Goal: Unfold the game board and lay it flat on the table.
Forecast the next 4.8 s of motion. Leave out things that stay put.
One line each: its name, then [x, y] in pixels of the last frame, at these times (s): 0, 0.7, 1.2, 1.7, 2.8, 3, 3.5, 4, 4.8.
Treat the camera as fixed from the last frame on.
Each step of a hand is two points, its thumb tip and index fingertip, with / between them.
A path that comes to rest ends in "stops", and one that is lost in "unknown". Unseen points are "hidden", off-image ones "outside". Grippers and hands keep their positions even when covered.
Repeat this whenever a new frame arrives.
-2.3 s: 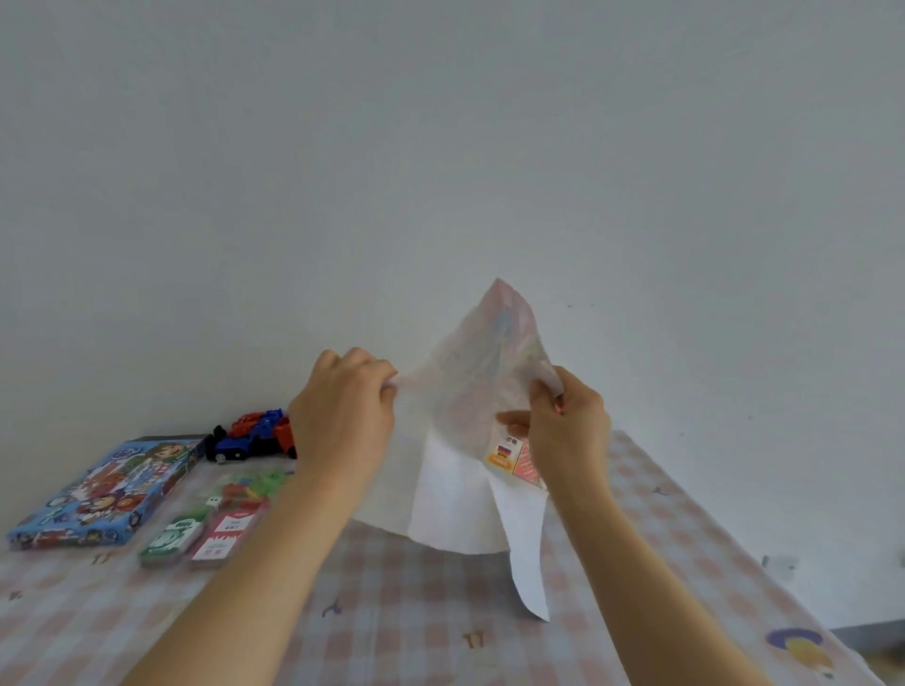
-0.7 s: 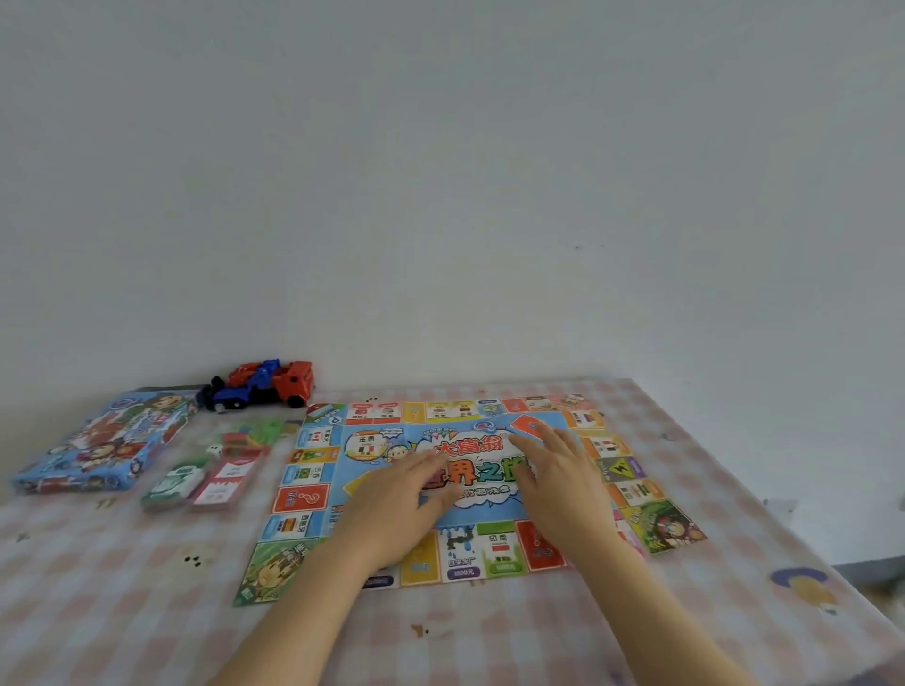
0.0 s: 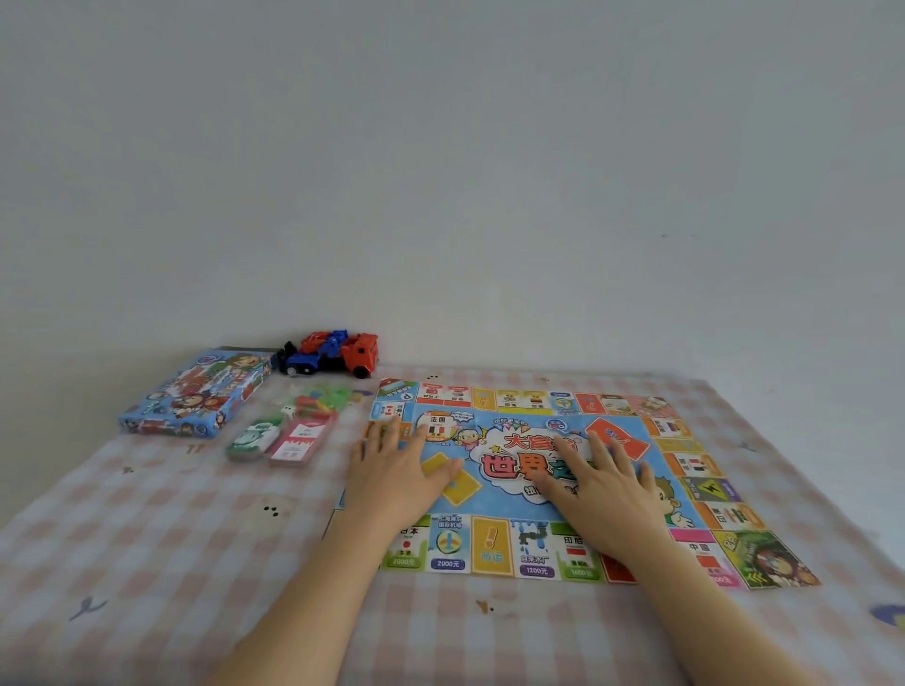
left hand: [460, 456]/[423, 414] [478, 469]/[452, 420] [479, 471]/[452, 423] [479, 468]/[453, 421] [476, 472]/[448, 424] [472, 474]/[444, 426] [464, 476]/[437, 427] [417, 432]/[391, 391] [308, 432]/[298, 431]
right hand: [534, 470]/[557, 428] [526, 478]/[550, 435] [525, 478]/[549, 436] [524, 476]/[549, 434] [522, 480]/[548, 435] [518, 482]/[544, 435] [509, 483]/[537, 437] [473, 451]/[494, 410] [357, 455]/[370, 414]

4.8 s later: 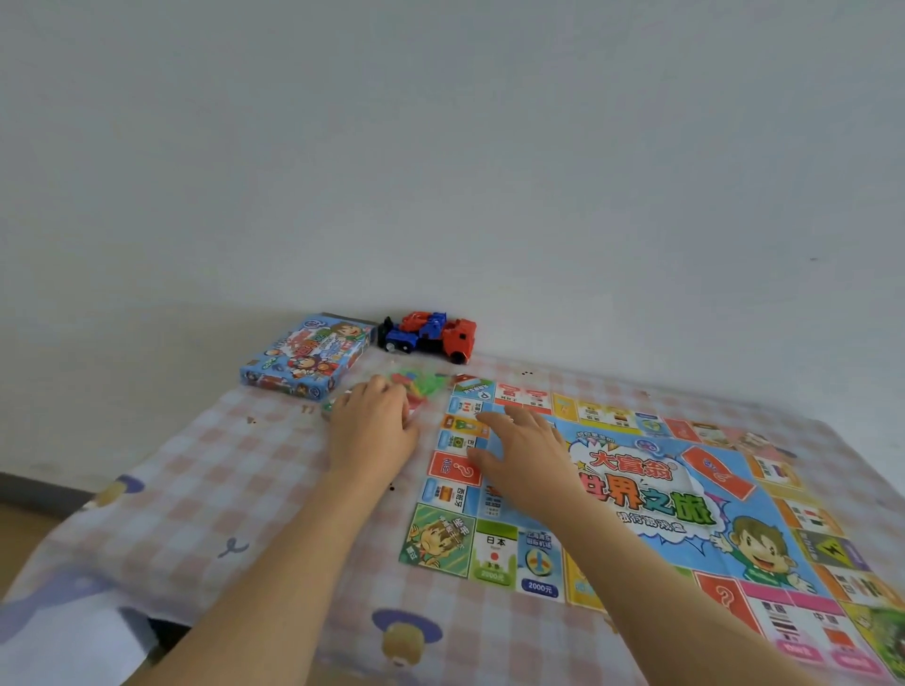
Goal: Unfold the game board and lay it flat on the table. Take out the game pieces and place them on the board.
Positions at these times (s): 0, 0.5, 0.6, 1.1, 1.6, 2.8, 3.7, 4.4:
clear plastic tray with cards and pieces: [385, 396] [402, 346] [411, 341] [489, 375] [567, 439] [535, 451] [537, 453] [538, 463]
small white die: hidden hidden hidden hidden [560, 421] [525, 422] [602, 395] [634, 435]
left hand: [415, 412]/[406, 408] [413, 382]/[401, 382] [424, 375]/[410, 377] [469, 400]/[458, 400] [524, 370]/[509, 365] [520, 395]/[519, 399] [511, 382]/[510, 381] [516, 409]/[506, 383]
right hand: [468, 443]/[478, 403] [499, 421]/[499, 397] [512, 413]/[510, 394] [594, 383]/[576, 395] [631, 417]/[625, 414] [536, 422]/[534, 413] [594, 399]/[593, 387] [620, 438]/[624, 436]

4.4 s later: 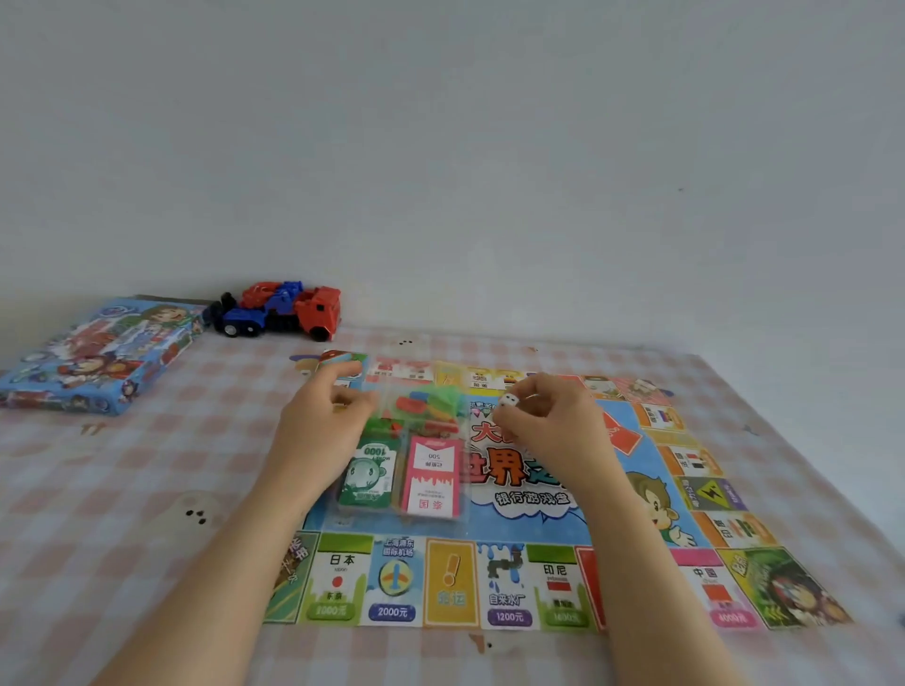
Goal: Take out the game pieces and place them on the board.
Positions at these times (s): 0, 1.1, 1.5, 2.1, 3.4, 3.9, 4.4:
clear plastic tray with cards and pieces: [407, 448] [408, 453] [401, 451] [402, 453] [377, 449] stops
small white die: [509, 400] [512, 439] stops
small clear plastic bag: [421, 403] [421, 403] [421, 403] [405, 407] [406, 382] [388, 390] [388, 390]
blue game token: [419, 396] [419, 396] [419, 396] [419, 396] [413, 375] [411, 382] [409, 388]
left hand: [376, 389]/[365, 359] [378, 395]/[369, 364] [366, 392]/[360, 357] [364, 390]/[360, 353] [379, 367]/[391, 385] [399, 380]/[397, 380] [416, 400]/[395, 384]
right hand: [496, 406]/[501, 403] [499, 442]/[500, 423] [488, 435]/[495, 407] [418, 410]/[429, 406] [450, 399]/[447, 389] [420, 409]/[415, 403] [405, 414]/[405, 407]

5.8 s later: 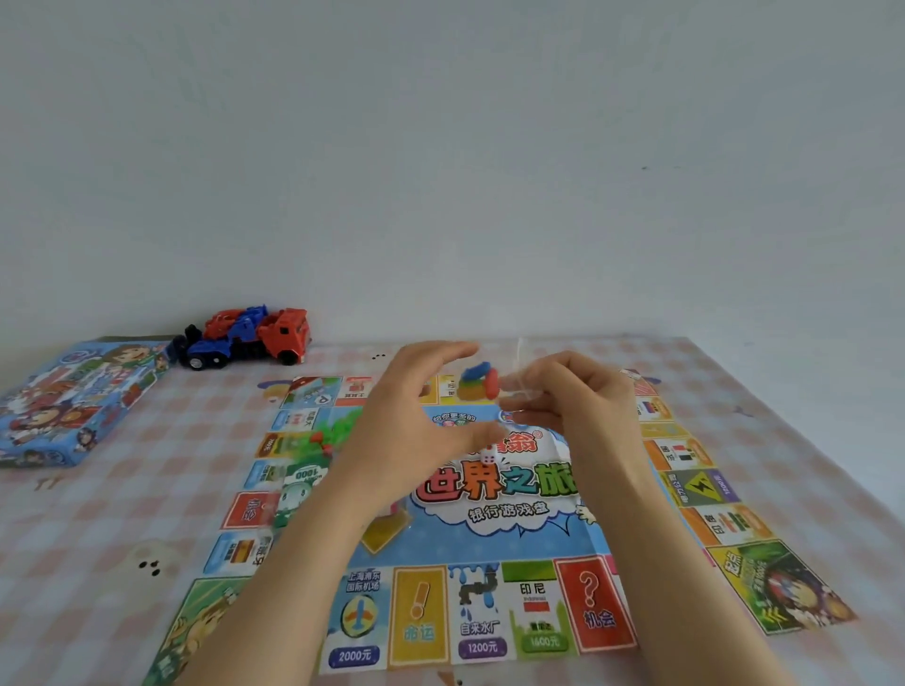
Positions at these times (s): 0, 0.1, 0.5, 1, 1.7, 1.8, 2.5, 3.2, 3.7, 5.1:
small clear plastic bag: [492, 376] [486, 374] [492, 393] [485, 398] [475, 440] [455, 457] [473, 425] [476, 411] [475, 412] [440, 395]
red game token: [492, 383] [487, 381] [494, 403] [493, 411] [468, 454] [448, 467] [481, 480] stops
blue game token: [477, 371] [471, 366] [474, 387] [488, 391] [488, 455] [473, 497] stops
green game token: [474, 382] [468, 378] [465, 400] hidden hidden hidden [479, 439] [483, 436] [481, 444] [527, 551]
yellow game token: [471, 392] [467, 386] [470, 405] [469, 402] [467, 434] [456, 452] [464, 440] [467, 440] [464, 444] [429, 506]
left hand: [510, 424]/[485, 343] [508, 429]/[481, 336] [481, 420]/[476, 362] [473, 417]/[470, 378] [448, 429]/[476, 403] [450, 432]/[483, 402] [451, 371]/[465, 361] [482, 414]/[476, 414] [472, 399]/[466, 402] [426, 412]/[428, 382]
right hand: [522, 383]/[514, 384] [517, 385]/[509, 386] [521, 391]/[538, 385] [506, 411]/[512, 407] [529, 433]/[496, 417] [526, 427]/[493, 416] [494, 417]/[490, 410] [499, 404]/[492, 406] [484, 433]/[488, 428] [481, 472]/[510, 468]

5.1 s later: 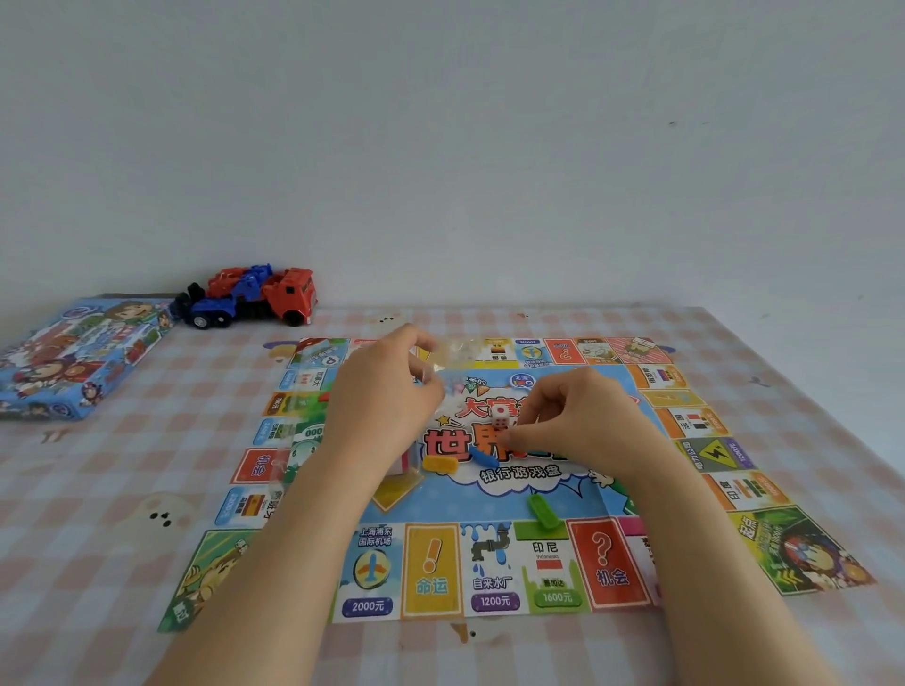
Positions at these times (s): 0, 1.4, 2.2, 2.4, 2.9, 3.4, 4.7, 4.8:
small clear plastic bag: [452, 355] [345, 284] [107, 331] stops
red game token: [488, 436] [488, 436] [488, 436] [488, 436] [488, 436] [488, 436] [530, 448] [535, 450]
left hand: [437, 372]/[440, 342] [325, 328]/[346, 274] [56, 345]/[81, 324] [36, 329]/[63, 304] [189, 319]/[208, 281] [460, 359]/[478, 323] [515, 417]/[542, 386] [523, 416]/[553, 385]
right hand: [493, 433]/[522, 430] [412, 300]/[403, 282] [126, 345]/[106, 310] [128, 345]/[112, 309] [242, 335]/[220, 324] [504, 367]/[478, 356] [535, 440]/[541, 433] [536, 438]/[543, 431]

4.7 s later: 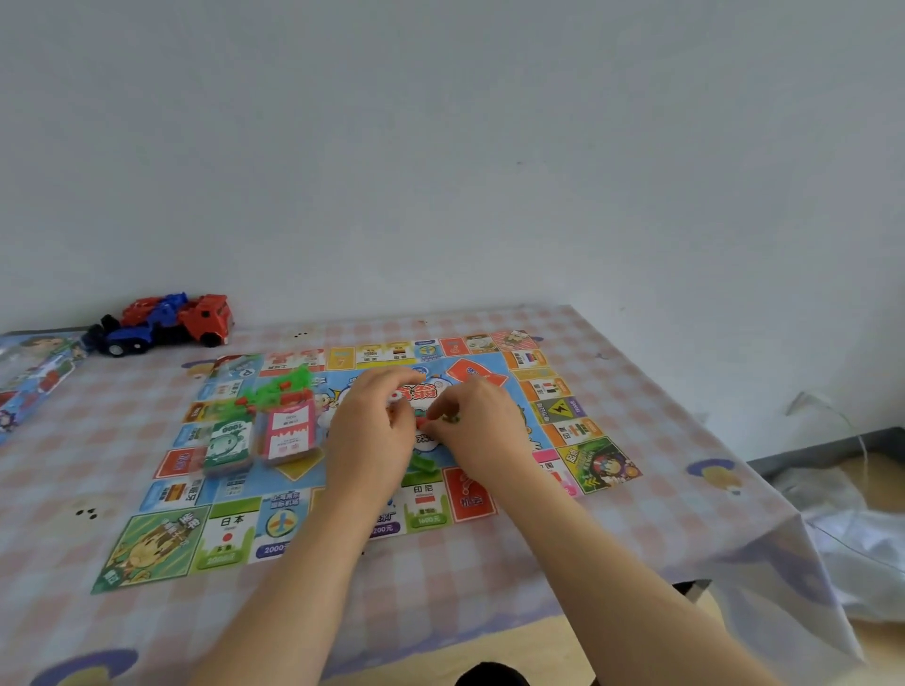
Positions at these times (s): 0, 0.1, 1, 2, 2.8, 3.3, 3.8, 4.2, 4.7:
red game token: [421, 423] [425, 424] [582, 449] [601, 453] [601, 453] [601, 453] [601, 453] hidden hidden
blue game token: [378, 433] [378, 433] [378, 433] hidden hidden hidden [425, 422] [509, 442] [551, 465]
green game token: [423, 464] [423, 464] [423, 464] [423, 464] [439, 454] [448, 448] [453, 438] [538, 428] [588, 467]
left hand: [400, 396]/[420, 369] [406, 394]/[428, 368] [564, 408]/[586, 397] [440, 372]/[461, 364] [419, 394]/[442, 384] [370, 400]/[393, 386] [422, 423]/[428, 416] [501, 430]/[513, 425] [558, 467]/[562, 452]
right hand: [422, 415]/[429, 410] [423, 413]/[430, 408] [589, 444]/[592, 439] [511, 419]/[491, 417] [440, 429]/[437, 427] [436, 437]/[439, 426] [452, 426]/[451, 419] [543, 426]/[539, 418] [591, 460]/[586, 447]

